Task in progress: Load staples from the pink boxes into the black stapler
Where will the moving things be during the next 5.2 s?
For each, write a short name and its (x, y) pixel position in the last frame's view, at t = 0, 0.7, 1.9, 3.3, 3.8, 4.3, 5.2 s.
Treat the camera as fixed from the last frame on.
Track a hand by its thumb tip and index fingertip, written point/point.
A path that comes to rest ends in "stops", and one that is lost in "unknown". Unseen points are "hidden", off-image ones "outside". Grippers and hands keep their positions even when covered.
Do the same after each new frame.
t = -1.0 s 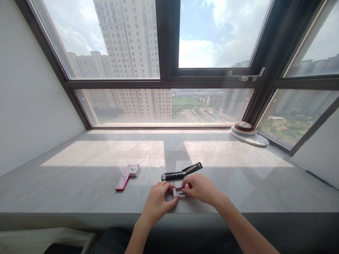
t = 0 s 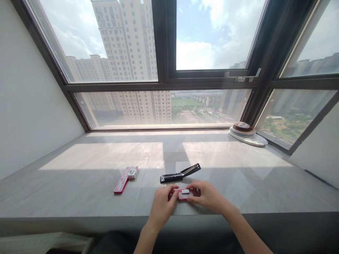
black stapler: (181, 175) (177, 179) (172, 180) (184, 185) stops
pink staple box: (184, 195) (177, 194) stops
pink staple box: (120, 186) (120, 186) (120, 186) (120, 186) (136, 192) (172, 188) (178, 194)
strip of silver staples: (185, 191) (167, 183) hidden hidden hidden hidden hidden
left hand: (177, 191)/(179, 189) (168, 188)/(166, 184) (169, 188)/(166, 186) (154, 182)/(154, 173) (136, 195)/(136, 184) (175, 197)/(171, 182) (126, 183)/(126, 174)
right hand: (189, 199)/(187, 192) (172, 181)/(170, 180) (171, 182)/(173, 177) (187, 176)/(187, 179) (186, 178)/(187, 179) (186, 178)/(186, 181) (188, 179)/(187, 184)

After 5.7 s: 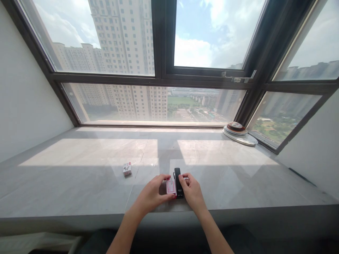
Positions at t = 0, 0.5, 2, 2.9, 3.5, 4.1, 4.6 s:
black stapler: (179, 183) (178, 182) (233, 170) stops
pink staple box: (170, 191) (170, 191) (231, 182) stops
pink staple box: (171, 190) (171, 190) (230, 178) stops
pink staple box: (171, 186) (171, 184) (230, 173) stops
small white and pink box: (127, 169) (129, 167) (219, 163) stops
left hand: (172, 196)/(171, 178) (129, 165)/(125, 161) (225, 159)/(213, 161) (158, 180)/(157, 167) (160, 176)/(157, 165) (160, 174)/(157, 163) unknown
right hand: (181, 176)/(181, 180) (183, 186)/(186, 180) (237, 183)/(236, 170) unknown

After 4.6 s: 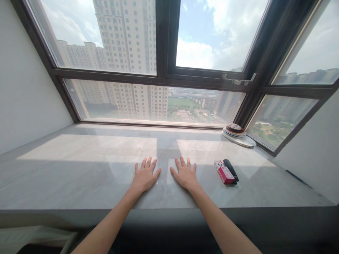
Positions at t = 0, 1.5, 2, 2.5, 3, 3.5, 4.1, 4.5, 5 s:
right hand: (172, 168)/(177, 159) (171, 157)/(175, 150) (171, 156)/(175, 150) (171, 156)/(176, 150) (170, 151)/(176, 146) (171, 148)/(176, 143) (169, 151)/(175, 145) (171, 152)/(175, 146) (174, 152)/(175, 149)

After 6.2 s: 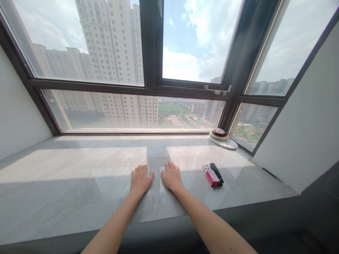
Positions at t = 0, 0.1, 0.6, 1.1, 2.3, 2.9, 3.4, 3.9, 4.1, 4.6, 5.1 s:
black stapler: (217, 174) (217, 174) (217, 174) (209, 175) (177, 184) (177, 184) (170, 184) (170, 182) (173, 183) stops
pink staple box: (215, 185) (215, 185) (215, 185) (215, 185) (215, 185) (156, 186) (165, 197) (164, 195) (164, 196) (166, 195) (156, 197)
pink staple box: (213, 182) (213, 182) (213, 182) (213, 182) (134, 180) stops
pink staple box: (213, 176) (213, 176) (213, 176) (213, 176) (133, 176) (124, 196) stops
left hand: (151, 172)/(147, 168) (151, 177)/(148, 174) (153, 190)/(151, 188) (154, 190)/(151, 187) (136, 179)/(133, 174) (158, 186)/(157, 178) (167, 204)/(167, 190) (158, 204)/(160, 191) (157, 204)/(159, 196) (155, 204)/(157, 195) (154, 203)/(157, 191)
right hand: (164, 171)/(166, 163) (164, 175)/(166, 166) (187, 183)/(183, 178) (208, 172)/(206, 178) (179, 179)/(179, 180) (175, 183)/(178, 178) (170, 184)/(167, 176) (179, 168)/(175, 171) (189, 177)/(186, 187) (175, 186)/(177, 191) (153, 183)/(154, 184)

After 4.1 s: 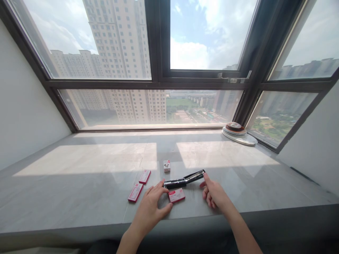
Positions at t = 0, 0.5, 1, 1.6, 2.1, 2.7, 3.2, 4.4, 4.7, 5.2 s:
black stapler: (184, 181) (184, 182) (185, 180) (181, 182) (183, 182) (171, 181) (171, 182) (155, 185) (128, 185) (128, 184)
pink staple box: (176, 195) (177, 195) (166, 197) (171, 197) (177, 195) (176, 197) (144, 193) hidden hidden (117, 192)
pink staple box: (145, 176) (145, 176) (145, 176) (145, 176) (145, 176) (145, 176) (145, 176) (140, 177) (130, 178) (112, 178)
pink staple box: (135, 192) (135, 192) (135, 192) (135, 192) (135, 192) (135, 192) hidden hidden hidden (110, 190)
small white and pink box: (167, 166) (167, 166) (167, 166) (167, 166) (167, 166) (167, 166) (167, 166) (148, 177) (121, 178) (119, 177)
left hand: (169, 204)/(171, 195) (166, 204)/(168, 194) (165, 203)/(168, 191) (162, 203)/(162, 196) (171, 194)/(171, 189) (176, 196)/(172, 193) (146, 193)/(143, 194) (149, 189)/(152, 178) (120, 187)/(127, 177) (107, 189)/(115, 176)
right hand: (203, 177)/(199, 187) (188, 186)/(190, 191) (164, 182)/(165, 183) (183, 190)/(184, 194) (195, 185)/(198, 184) (168, 185)/(171, 181) (170, 183)/(174, 179) (154, 183)/(153, 182) (127, 185)/(131, 179) (143, 179)/(147, 171)

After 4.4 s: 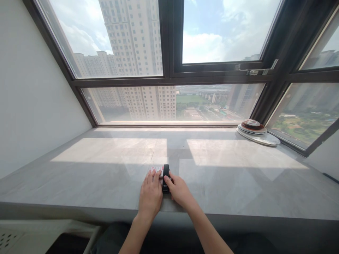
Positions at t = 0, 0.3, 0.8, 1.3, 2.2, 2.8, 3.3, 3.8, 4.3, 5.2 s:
black stapler: (166, 178) (140, 176) (141, 175) (141, 175) (141, 175) (141, 175) (141, 175) (141, 175) (141, 175) (141, 171)
pink staple box: (152, 170) (142, 169) (127, 168) (130, 168) stops
small white and pink box: (159, 170) (135, 169) stops
left hand: (160, 182)/(163, 171) (134, 177)/(140, 169) (123, 178)/(130, 167) (178, 177)/(178, 166) (178, 175)/(176, 164) (178, 169)/(176, 159) (178, 194)/(177, 179) (180, 188)/(179, 174) (182, 181)/(180, 168) unknown
right hand: (165, 176)/(164, 175) (140, 176)/(144, 171) (154, 171)/(159, 164) (190, 180)/(191, 168) unknown

